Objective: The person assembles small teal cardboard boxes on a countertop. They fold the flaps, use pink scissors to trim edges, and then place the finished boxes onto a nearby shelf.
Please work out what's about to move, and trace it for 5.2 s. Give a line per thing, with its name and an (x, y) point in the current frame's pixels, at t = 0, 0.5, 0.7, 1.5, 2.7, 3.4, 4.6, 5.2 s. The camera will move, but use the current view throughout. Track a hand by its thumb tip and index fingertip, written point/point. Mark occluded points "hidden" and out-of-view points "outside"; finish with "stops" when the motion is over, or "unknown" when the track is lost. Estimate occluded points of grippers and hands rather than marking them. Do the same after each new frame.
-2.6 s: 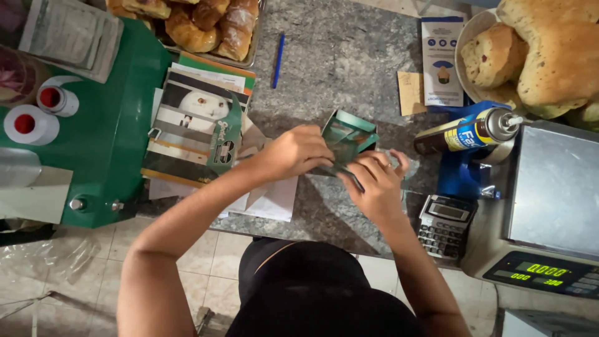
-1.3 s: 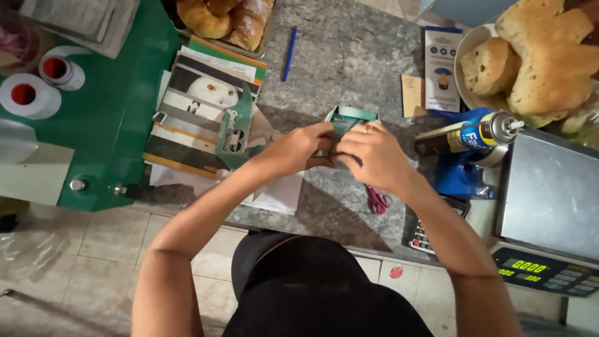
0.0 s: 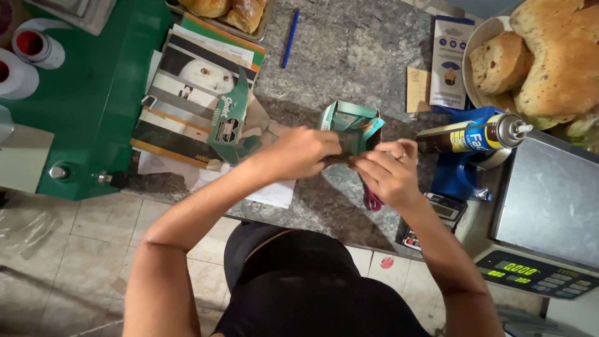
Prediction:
small teal cardboard box: (350, 131) (349, 130) (350, 128) (345, 126) (369, 133) (374, 136) (366, 144) (360, 148)
small brown cardboard strip: hidden hidden hidden hidden (331, 171) (339, 181) (317, 212) hidden
left hand: (323, 163)/(338, 155) (333, 158)/(345, 152) (336, 153)/(350, 137) (337, 142)/(346, 120) (334, 166)/(338, 158) (332, 168)/(348, 167) (333, 177)/(357, 163) (301, 219)/(291, 222)
right hand: (352, 163)/(353, 162) (349, 157)/(350, 157) (354, 152)/(357, 152) (351, 142)/(348, 143) (348, 166)/(346, 165) (355, 177)/(351, 177) (328, 208)/(330, 200) (305, 204)/(303, 196)

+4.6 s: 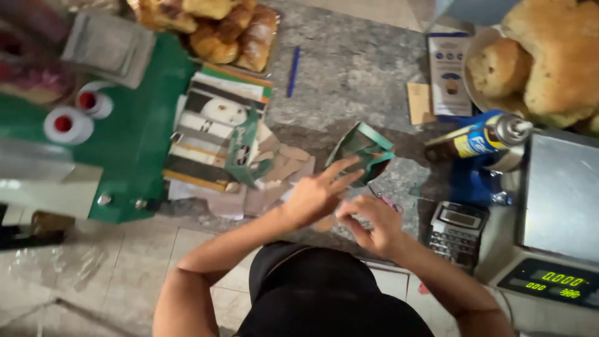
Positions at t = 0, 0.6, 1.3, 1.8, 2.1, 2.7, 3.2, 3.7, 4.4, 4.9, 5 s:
small teal cardboard box: (361, 154) (356, 159) (359, 164) (344, 139) (340, 130) (345, 141) (346, 140) (350, 144) (352, 137) stops
left hand: (340, 190)/(360, 174) (312, 232)/(303, 235) (345, 192)/(336, 179) (310, 153)/(325, 131) (351, 166)/(348, 158) (339, 170)/(337, 168) (349, 173)/(347, 166) (343, 175)/(344, 167) (345, 163)/(342, 166) (325, 164)/(343, 154) (323, 162)/(341, 147)
right hand: (334, 218)/(334, 210) (310, 214)/(308, 207) (387, 175)/(394, 175) (369, 152)/(369, 157) (355, 163)/(356, 163) (358, 168)/(361, 165) (357, 169)/(360, 170) (364, 172)/(366, 164) (361, 163)/(360, 165) (348, 169)/(352, 156) (346, 164)/(359, 163)

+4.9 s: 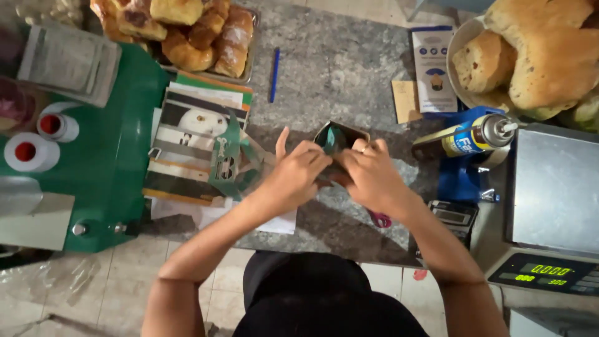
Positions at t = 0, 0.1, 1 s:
left hand: (311, 173)/(329, 162) (309, 171)/(326, 155) (311, 166)/(318, 155)
right hand: (334, 176)/(338, 163) (332, 174)/(345, 171) (308, 178)/(311, 176)

